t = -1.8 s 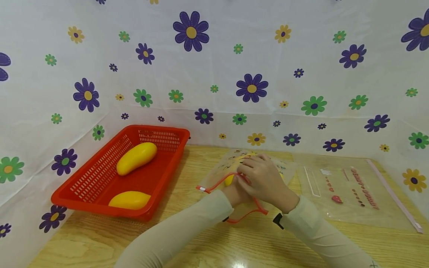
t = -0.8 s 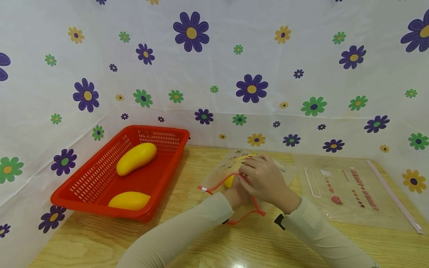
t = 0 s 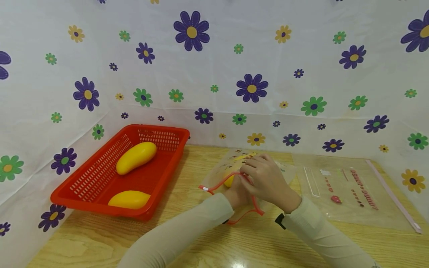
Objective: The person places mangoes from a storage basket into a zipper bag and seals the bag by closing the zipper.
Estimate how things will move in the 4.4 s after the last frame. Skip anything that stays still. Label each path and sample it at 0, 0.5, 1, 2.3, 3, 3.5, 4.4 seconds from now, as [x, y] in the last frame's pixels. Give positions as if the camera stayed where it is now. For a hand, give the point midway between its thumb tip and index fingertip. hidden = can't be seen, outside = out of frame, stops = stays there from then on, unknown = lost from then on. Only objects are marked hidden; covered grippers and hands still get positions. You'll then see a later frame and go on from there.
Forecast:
left hand: [244, 189] [242, 188] [247, 184] [234, 194] [207, 185] [202, 178] [199, 171]
right hand: [232, 172] [234, 171] [236, 171] [238, 170] [239, 171] [239, 172] [243, 184]

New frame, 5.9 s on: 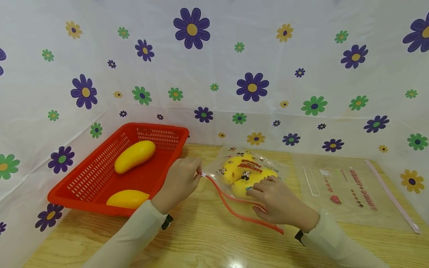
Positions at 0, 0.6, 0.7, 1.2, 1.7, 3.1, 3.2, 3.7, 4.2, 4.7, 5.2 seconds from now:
yellow mango: [251, 185] [253, 182] [253, 182] [254, 178] [254, 177] [258, 176] stops
left hand: [194, 170] [195, 172] [195, 172] [197, 181] [199, 181] [206, 185] [205, 185] [206, 188] [207, 189] [205, 188] [210, 186]
right hand: [242, 198] [258, 193] [257, 192] [263, 194] [242, 195] [211, 185] [210, 186] [210, 188] [213, 189] [221, 191] [217, 189]

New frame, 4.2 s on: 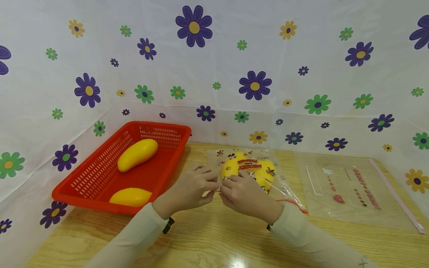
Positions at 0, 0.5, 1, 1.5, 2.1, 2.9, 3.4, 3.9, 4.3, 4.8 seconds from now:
yellow mango: [261, 175] [261, 174] [261, 175] [261, 175] [260, 175] [260, 175] [257, 177] [255, 178] stops
left hand: [209, 187] [207, 187] [212, 185] [212, 189] [208, 188] [205, 188] [202, 188] [198, 188] [195, 188] [193, 188]
right hand: [215, 188] [223, 190] [219, 188] [220, 190] [224, 192] [232, 193] [238, 194] [243, 195] [245, 195] [250, 195]

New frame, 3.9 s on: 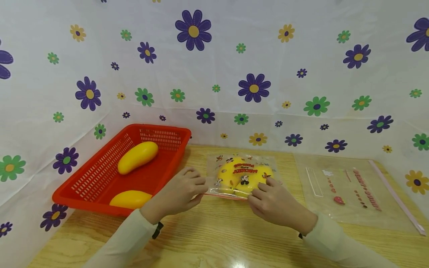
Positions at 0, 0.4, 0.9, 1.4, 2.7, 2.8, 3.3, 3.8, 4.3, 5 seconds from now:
cartoon-printed clear bag with red zipper: [245, 178] [244, 178] [244, 178] [243, 177] [239, 175] stops
yellow mango: [255, 180] [254, 181] [254, 181] [253, 181] [249, 178] [248, 178] [247, 178] [246, 180] stops
left hand: [198, 190] [195, 191] [193, 190] [193, 189] [186, 186] [185, 186] [184, 185] [184, 188] [188, 195] [187, 189]
right hand: [243, 197] [245, 197] [249, 197] [254, 195] [270, 193] [271, 193] [273, 194] [271, 196] [274, 199] [268, 201]

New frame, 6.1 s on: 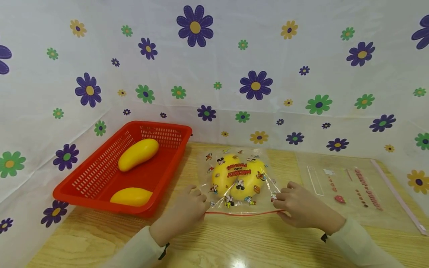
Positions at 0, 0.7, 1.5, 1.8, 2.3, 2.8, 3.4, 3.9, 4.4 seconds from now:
cartoon-printed clear bag with red zipper: [237, 180] [240, 185] [247, 188] [246, 186] [238, 179] [234, 171] stops
yellow mango: [249, 182] [253, 182] [255, 178] [252, 174] [247, 167] [241, 161] [239, 158] stops
left hand: [198, 206] [228, 230] [226, 192] [229, 190] [225, 182] [220, 174] [222, 171] [232, 173] [286, 198]
right hand: [267, 205] [282, 191] [279, 170] [275, 163] [266, 154] [263, 149] [262, 149] [279, 149] [312, 159]

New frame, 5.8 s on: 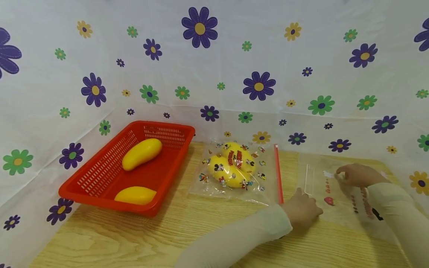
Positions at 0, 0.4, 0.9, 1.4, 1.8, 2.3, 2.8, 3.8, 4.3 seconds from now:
clear bag with pink zipper: [346, 197] [345, 199] [344, 204] [342, 206] [342, 204] [339, 204] [336, 202] [328, 196] [323, 189]
left hand: [303, 213] [299, 210] [294, 206] unknown
right hand: [324, 177] [328, 182] [330, 184] [331, 185] [333, 186] [334, 187] [335, 188] [319, 186] [313, 193]

